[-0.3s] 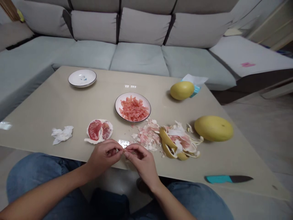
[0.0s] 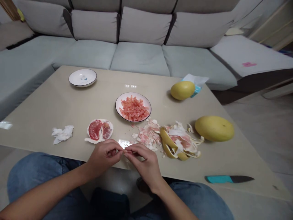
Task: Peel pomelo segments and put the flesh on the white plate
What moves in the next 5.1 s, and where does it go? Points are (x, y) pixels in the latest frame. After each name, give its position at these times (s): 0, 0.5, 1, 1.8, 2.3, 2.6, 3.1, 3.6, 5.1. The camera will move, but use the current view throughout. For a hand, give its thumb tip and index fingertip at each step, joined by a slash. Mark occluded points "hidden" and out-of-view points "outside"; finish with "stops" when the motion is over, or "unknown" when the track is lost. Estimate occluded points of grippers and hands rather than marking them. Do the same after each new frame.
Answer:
left hand: (121, 152)/(125, 153) (123, 152)/(125, 152) (121, 152)/(123, 153) (125, 151)/(126, 152) (123, 152)/(127, 150) (121, 152)/(125, 152) (122, 151)/(125, 152) (122, 155)/(126, 155) (123, 157)/(125, 160)
right hand: (126, 154)/(125, 151) (126, 153)/(125, 152) (124, 153)/(124, 152) (132, 148)/(131, 147) (127, 152)/(127, 150) (126, 153)/(127, 151) (129, 154)/(127, 152) (132, 159)/(124, 156) (133, 148)/(132, 147)

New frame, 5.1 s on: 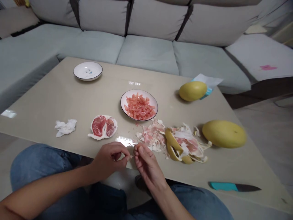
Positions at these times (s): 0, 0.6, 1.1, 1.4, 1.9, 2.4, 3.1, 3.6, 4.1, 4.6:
small bit of pomelo flesh: (130, 156) (128, 152) (126, 149) (125, 147) (125, 148) (133, 146) (134, 146) (133, 146) (133, 146) (134, 150)
left hand: (127, 156)/(129, 159) (125, 148)/(130, 147) (131, 142)/(133, 146) (122, 132)/(131, 137) (124, 132)/(135, 136) (134, 147)/(133, 144) (133, 147)/(131, 143) (132, 146)/(133, 141) (131, 144)/(130, 143) (133, 151)/(132, 149)
right hand: (138, 148)/(137, 147) (147, 138)/(147, 132) (156, 100)/(153, 97) (159, 102)/(156, 100) (129, 150)/(126, 146) (135, 148)/(132, 146) (140, 142)/(134, 141) (134, 147)/(131, 152) (137, 147)/(134, 147) (138, 151)/(133, 153)

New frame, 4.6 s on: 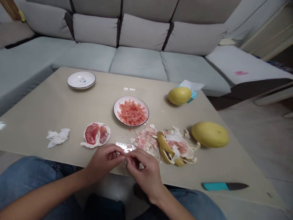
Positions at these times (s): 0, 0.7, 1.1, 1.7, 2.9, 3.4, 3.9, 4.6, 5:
left hand: (125, 158)/(125, 156) (122, 150)/(123, 150) (125, 154)/(124, 154) (113, 141)/(120, 143) (138, 87)/(137, 87) (133, 93)/(132, 91) (134, 120)/(137, 118) (131, 109)/(133, 106) (131, 116)/(136, 113)
right hand: (129, 157)/(125, 159) (130, 155)/(127, 155) (126, 156)/(125, 158) (145, 143)/(144, 145) unknown

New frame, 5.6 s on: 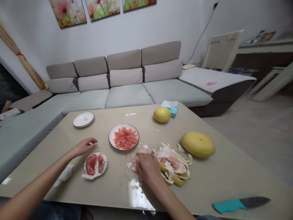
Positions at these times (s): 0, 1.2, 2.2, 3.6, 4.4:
left hand: (98, 143)/(99, 143) (96, 163)/(99, 151) (93, 163)/(96, 150) (96, 166)/(97, 151) (96, 165)/(99, 154)
right hand: (138, 162)/(136, 156) (138, 163)/(134, 157) (119, 133)/(119, 136) (109, 165)/(109, 155) (99, 160)/(100, 157)

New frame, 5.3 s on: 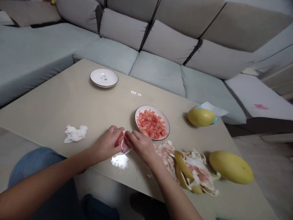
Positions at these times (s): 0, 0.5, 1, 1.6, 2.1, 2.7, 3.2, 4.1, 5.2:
peeled pomelo chunk: (123, 142) (123, 141) (121, 141) (119, 141) (119, 142) (120, 138) (119, 138) (122, 143) (120, 153)
left hand: (120, 143)/(126, 131) (119, 142)/(124, 130) (117, 141)/(122, 128) (118, 141)/(119, 126) (119, 149)/(118, 123) (116, 144)/(120, 123) (118, 146)/(119, 126) (120, 147)/(128, 136) (127, 164)/(128, 140)
right hand: (128, 137)/(126, 136) (141, 131)/(138, 134) (160, 125)/(157, 124) (167, 124)/(162, 121) (125, 140)/(125, 135) (126, 139)/(127, 132) (121, 139)/(125, 136) (124, 147)/(127, 136) (120, 158)/(128, 144)

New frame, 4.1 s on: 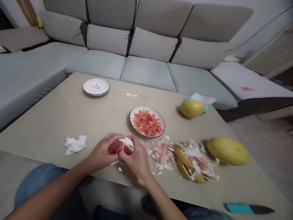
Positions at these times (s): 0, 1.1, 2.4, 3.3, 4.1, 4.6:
peeled pomelo chunk: (120, 147) (119, 156) (125, 149) (124, 147) (119, 154) (123, 144)
pomelo segment with white membrane: hidden hidden hidden hidden (137, 186) (135, 175)
left hand: (118, 151)/(125, 139) (126, 165)/(125, 143) (126, 154)/(121, 135) (123, 152)/(127, 141) (119, 166)/(126, 163) (114, 142)/(126, 150)
right hand: (123, 150)/(125, 139) (120, 160)/(125, 147) (123, 152)/(124, 150) (125, 152)/(127, 145) (132, 186)/(127, 175) (135, 180)/(126, 167)

